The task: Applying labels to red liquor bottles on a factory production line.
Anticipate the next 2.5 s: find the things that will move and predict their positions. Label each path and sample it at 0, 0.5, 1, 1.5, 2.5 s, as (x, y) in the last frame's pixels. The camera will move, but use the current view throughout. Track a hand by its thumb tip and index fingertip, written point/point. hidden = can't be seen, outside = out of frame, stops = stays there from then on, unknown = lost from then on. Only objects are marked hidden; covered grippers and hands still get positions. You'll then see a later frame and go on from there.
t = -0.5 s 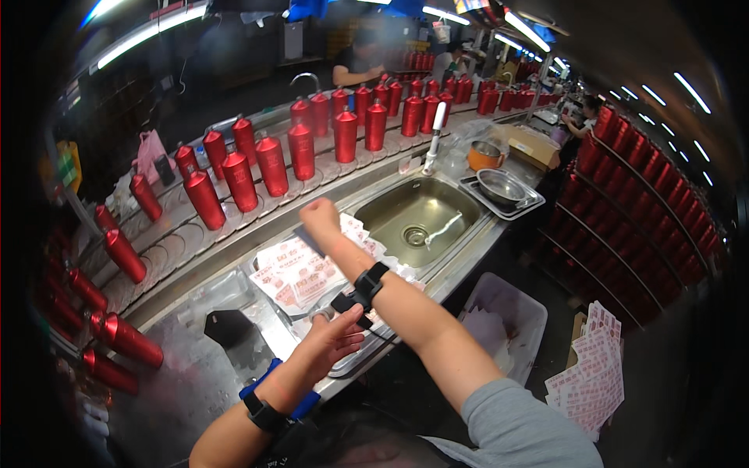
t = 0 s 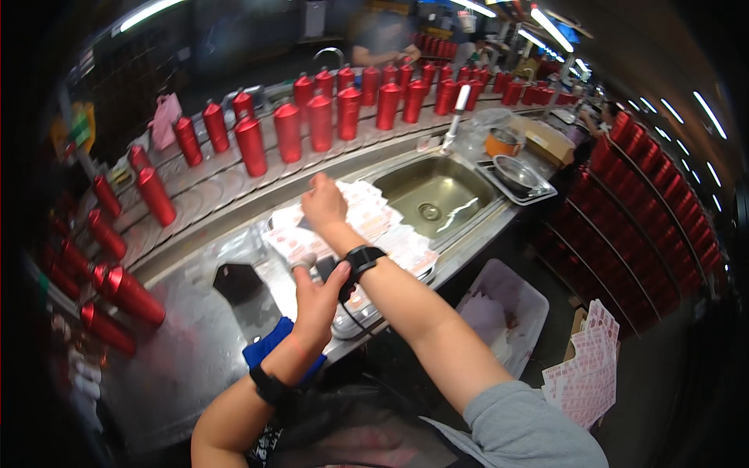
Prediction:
dark blue squeegee card: (305, 225) (314, 225) (298, 243) (297, 240) (247, 205)
left hand: (347, 265)/(326, 261) (346, 277)/(322, 267) (332, 291)/(306, 286) (326, 290)/(308, 300) (291, 267)/(265, 257)
right hand: (309, 191)/(316, 184) (315, 188)/(318, 183) (301, 203)/(304, 194) (294, 204)/(294, 195) (237, 161)/(241, 154)

